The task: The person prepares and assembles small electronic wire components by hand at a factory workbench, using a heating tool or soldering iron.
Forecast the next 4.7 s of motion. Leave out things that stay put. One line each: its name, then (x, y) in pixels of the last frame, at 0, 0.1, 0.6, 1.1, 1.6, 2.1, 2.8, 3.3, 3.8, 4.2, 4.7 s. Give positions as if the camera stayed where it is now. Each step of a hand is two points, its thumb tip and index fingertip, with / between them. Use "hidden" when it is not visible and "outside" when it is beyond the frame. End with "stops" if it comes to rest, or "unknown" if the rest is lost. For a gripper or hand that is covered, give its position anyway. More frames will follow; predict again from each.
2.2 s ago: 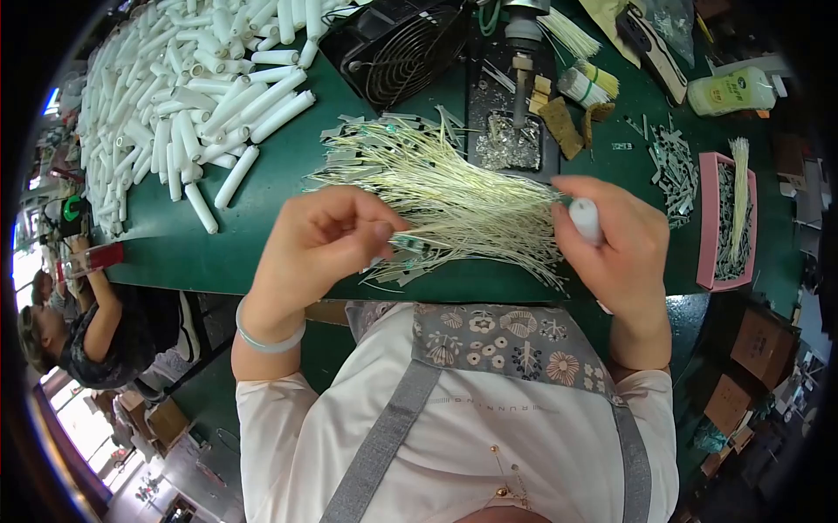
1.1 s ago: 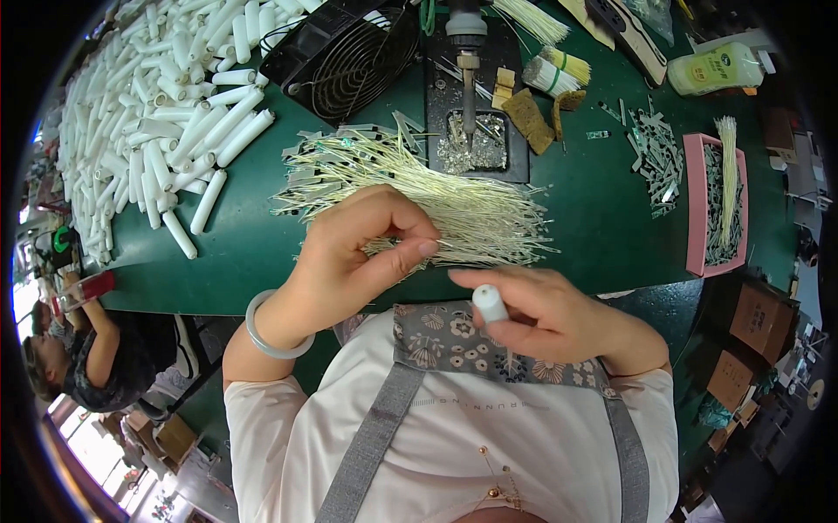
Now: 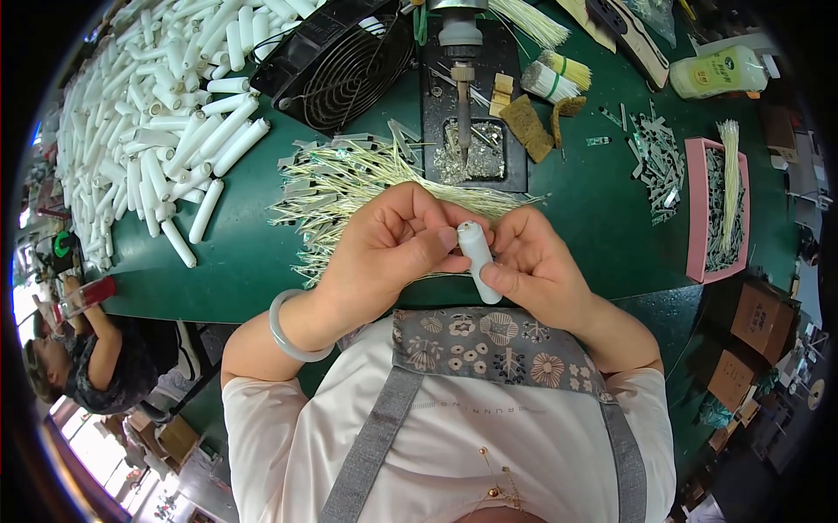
white plastic tube: (479, 261) (476, 254) (471, 228) (472, 218) (474, 210) (473, 210) (469, 234) (479, 274) (467, 266) (463, 258) (470, 242)
small circuit board with wire leads: (449, 241) (446, 240) (451, 216) (451, 206) (452, 196) (451, 195) (448, 228) (443, 270) (433, 274) (416, 275) (432, 240)
thin solder wire: hidden hidden (509, 221) (482, 193) (484, 181) (481, 178) (494, 259) (480, 309) (497, 302) (486, 293) (509, 241)
left hand: (450, 230)/(440, 233) (447, 224)/(434, 226) (445, 201)/(442, 201) (447, 185)/(443, 190) (448, 174)/(444, 180) (446, 175)/(443, 178) (441, 212)/(431, 218) (441, 276)/(453, 241) (433, 256)/(433, 243) (440, 247)/(427, 248) (446, 215)/(434, 218)
right hand: (484, 268)/(490, 243) (500, 262)/(508, 241) (501, 224)/(509, 213) (493, 202)/(496, 193) (498, 190)/(500, 177) (495, 187)/(497, 174) (477, 263)/(513, 245) (502, 281)/(516, 288) (471, 293)/(505, 288) (469, 282)/(502, 280) (516, 252)/(523, 238)

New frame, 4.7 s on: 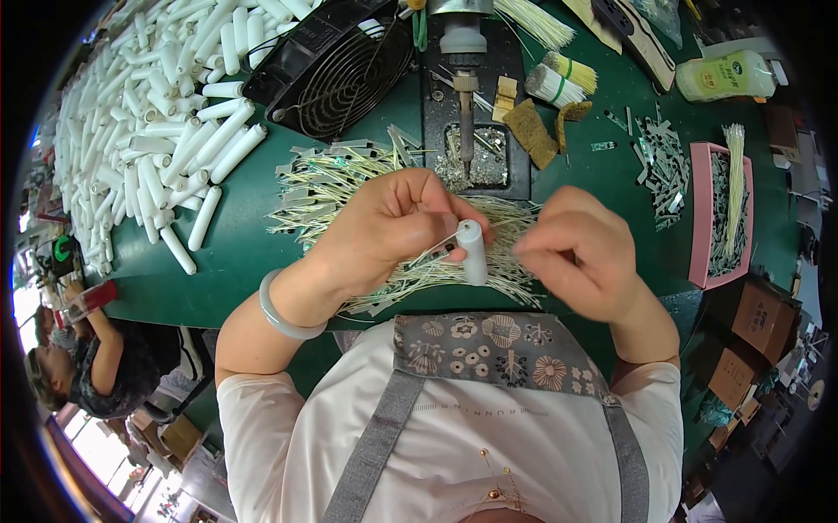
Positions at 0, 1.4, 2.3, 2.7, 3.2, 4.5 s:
white plastic tube: (473, 252) (471, 224) (471, 255) (457, 283) (383, 346) hidden
white plastic tube: (204, 218) (204, 218) (204, 218) (204, 218) (204, 218) (502, 259)
small circuit board with wire leads: (435, 251) (436, 217) (437, 251) (405, 311) (332, 361) hidden
thin solder wire: (512, 254) (492, 187) (504, 257) (486, 310) (439, 363) (513, 296)
left hand: (449, 225)/(437, 228) (449, 185)/(439, 190) (443, 215)/(428, 223) (425, 265)/(405, 270) (321, 322)/(316, 325) (315, 249)/(305, 236)
right hand: (519, 264)/(526, 250) (501, 186)/(497, 185) (490, 259)/(519, 239) (469, 309)/(505, 305) (422, 361)/(449, 353) (467, 289)/(463, 263)

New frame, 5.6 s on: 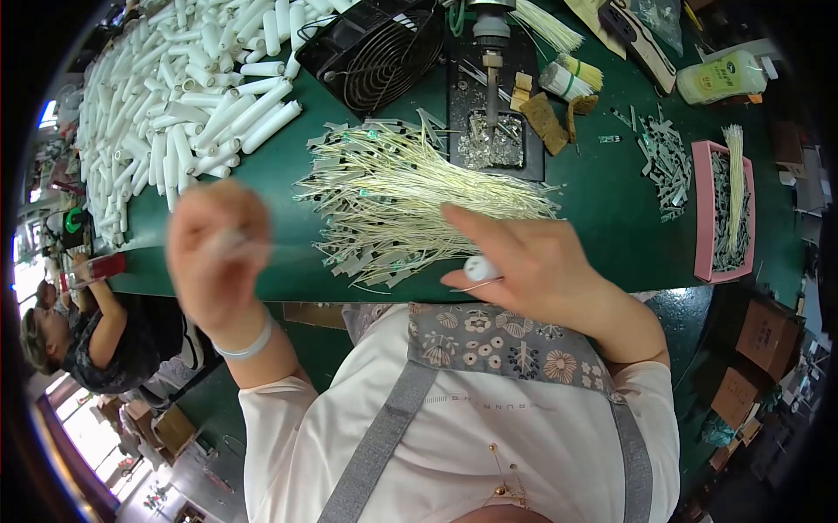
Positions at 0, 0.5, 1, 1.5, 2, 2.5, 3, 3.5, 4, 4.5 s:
white plastic tube: (481, 269) (599, 230) (541, 273) (518, 273) (517, 274) (526, 276) (541, 257) (520, 235) (488, 243) (486, 239)
small circuit board with wire leads: (255, 248) (401, 227) (445, 219) (432, 220) (426, 223) (428, 231) (477, 251) (451, 244) (460, 242) (458, 224)
thin solder wire: (477, 285) (495, 288) (517, 291) (501, 289) (498, 291) (490, 306) (529, 278) (516, 268) (505, 259) (547, 228)
left hand: (199, 234)/(198, 237) (385, 218)/(388, 203) (436, 226)/(434, 216) (433, 226)/(431, 219) (426, 230)/(423, 228) (432, 240)/(432, 243) (463, 254)/(463, 238) (456, 226)/(450, 214) (469, 211)/(452, 211) (465, 196)/(450, 195)
right hand: (465, 281)/(458, 224) (544, 219)/(551, 203) (506, 238)/(514, 220) (501, 242)/(499, 221) (501, 247)/(503, 243) (520, 255)/(506, 241) (489, 252)/(499, 242) (504, 250)/(501, 180) (484, 249)/(516, 226) (537, 241)/(536, 211)

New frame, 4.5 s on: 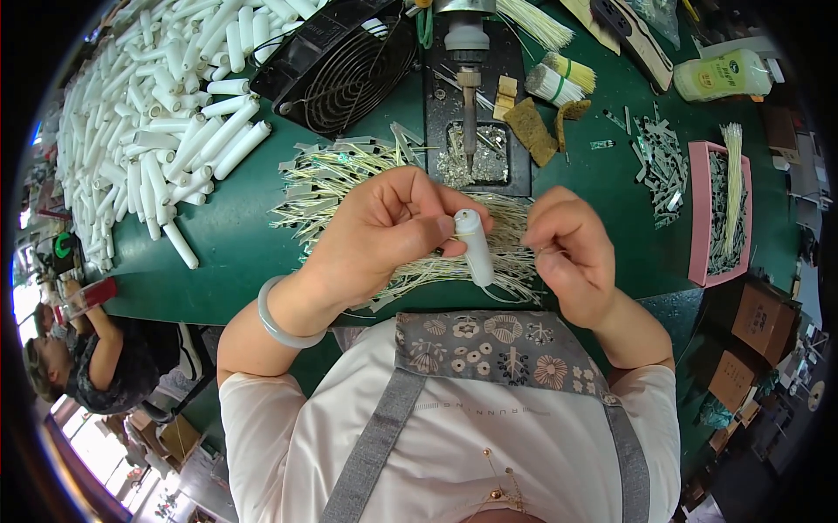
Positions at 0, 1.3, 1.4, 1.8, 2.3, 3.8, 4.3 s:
white plastic tube: (474, 247) (476, 217) (476, 217) (470, 223) (471, 237) (478, 235) (476, 231)
small circuit board with wire leads: (441, 251) (444, 208) (444, 209) (442, 215) (457, 237) (433, 235) (434, 229)
thin solder wire: (536, 251) (496, 184) (494, 184) (511, 183) (501, 257) (502, 204) (493, 204)
left hand: (448, 220)/(432, 220) (454, 181)/(442, 184) (452, 181)/(440, 183) (452, 192)/(440, 191) (451, 219)/(441, 213) (441, 204)/(431, 210) (445, 200)/(437, 203)
right hand: (525, 264)/(525, 233) (507, 187)/(509, 184) (507, 187)/(509, 184) (510, 198)/(519, 183) (489, 240)/(493, 231) (510, 215)/(513, 203) (503, 208)/(505, 198)

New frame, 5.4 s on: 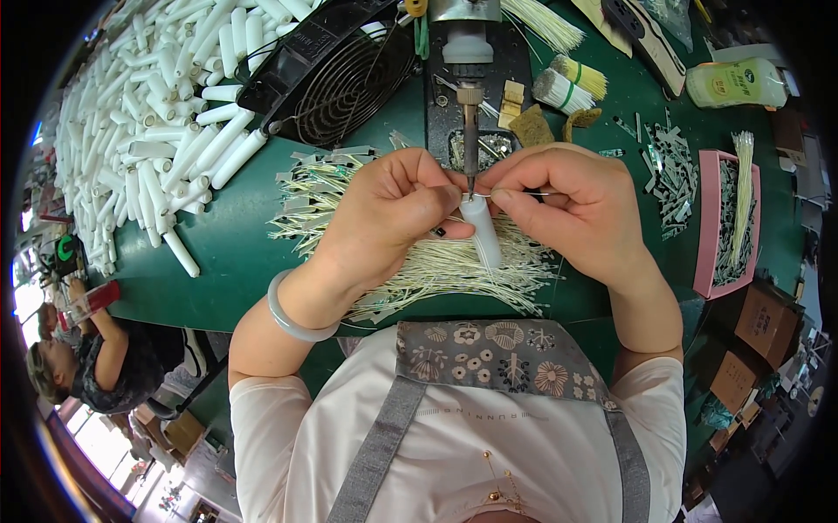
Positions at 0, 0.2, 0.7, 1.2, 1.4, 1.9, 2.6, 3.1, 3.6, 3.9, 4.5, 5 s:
white plastic tube: (482, 231) (482, 234) (479, 239) (482, 237) (480, 232) (480, 230) (475, 278) (239, 415) hidden hidden hidden hidden
white plastic tube: (238, 158) (238, 158) (238, 158) (238, 158) (238, 158) (238, 158) (238, 158) (238, 158) (245, 152) (246, 164) (436, 304) (475, 278)
small circuit board with wire leads: (440, 231) (440, 234) (441, 240) (443, 237) (442, 233) (442, 231) (449, 281) (279, 401) hidden hidden hidden hidden
thin solder wire: (500, 194) (500, 194) (513, 216) (493, 202) (491, 199) (490, 194) (510, 308) (509, 343) (510, 335) (501, 330) (473, 341) (453, 317)
left hand: (450, 196)/(447, 199) (449, 197)/(446, 200) (452, 203)/(442, 211) (454, 203)/(447, 206) (453, 194)/(446, 200) (450, 194)/(446, 198) (440, 245)/(425, 253) (205, 396)/(201, 392) (241, 167)/(229, 152) (256, 187)/(239, 173) (443, 319)/(416, 293) (317, 240)/(306, 224)
right hand: (505, 200)/(505, 191) (503, 200)/(503, 190) (521, 221)/(530, 212) (503, 210)/(508, 198) (500, 206)/(505, 193) (501, 197)/(499, 190) (482, 298)/(532, 289) (468, 342)/(514, 330) (471, 330)/(487, 314) (467, 319)/(465, 297) (462, 302)/(426, 288) (481, 288)/(471, 271)

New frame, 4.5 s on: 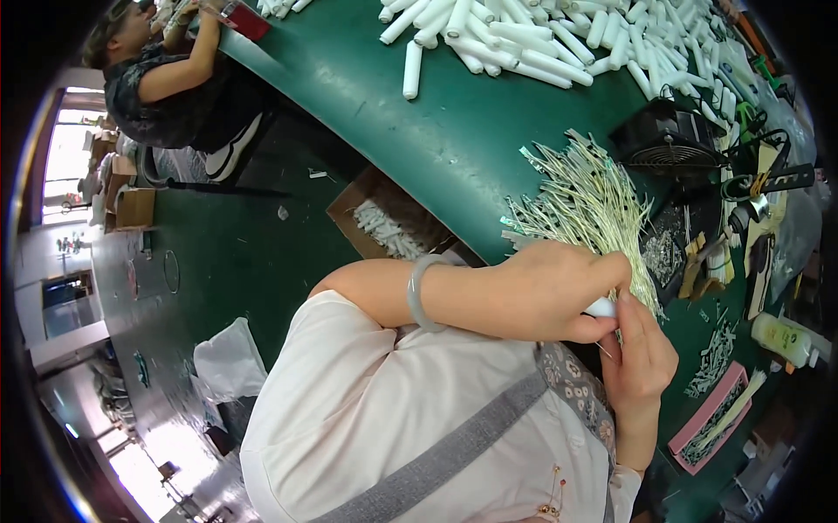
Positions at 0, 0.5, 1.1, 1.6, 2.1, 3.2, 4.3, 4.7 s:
white plastic tube: (601, 307) (616, 315) (591, 283) (585, 286) (599, 297) (660, 354) (650, 334) (649, 316)
small circuit board with wire leads: hidden hidden hidden hidden (561, 181) (586, 205) (625, 310) (630, 291)
thin solder wire: (605, 350) (597, 326) (586, 297) (581, 302) (597, 314) hidden (624, 340) (633, 346)
left hand: (602, 320)/(612, 288) (565, 192)/(581, 177) (564, 202)/(586, 198) (564, 205)/(576, 188) (559, 183)/(560, 173) (589, 203)/(556, 158) (618, 304)/(629, 294) (627, 287)/(626, 278)
right hand: (610, 321)/(624, 291) (610, 325)/(624, 308) (579, 298)/(604, 250) (579, 304)/(591, 278) (585, 311)/(608, 284) (633, 329)/(679, 296) (626, 322)/(636, 318) (622, 332)/(653, 300)

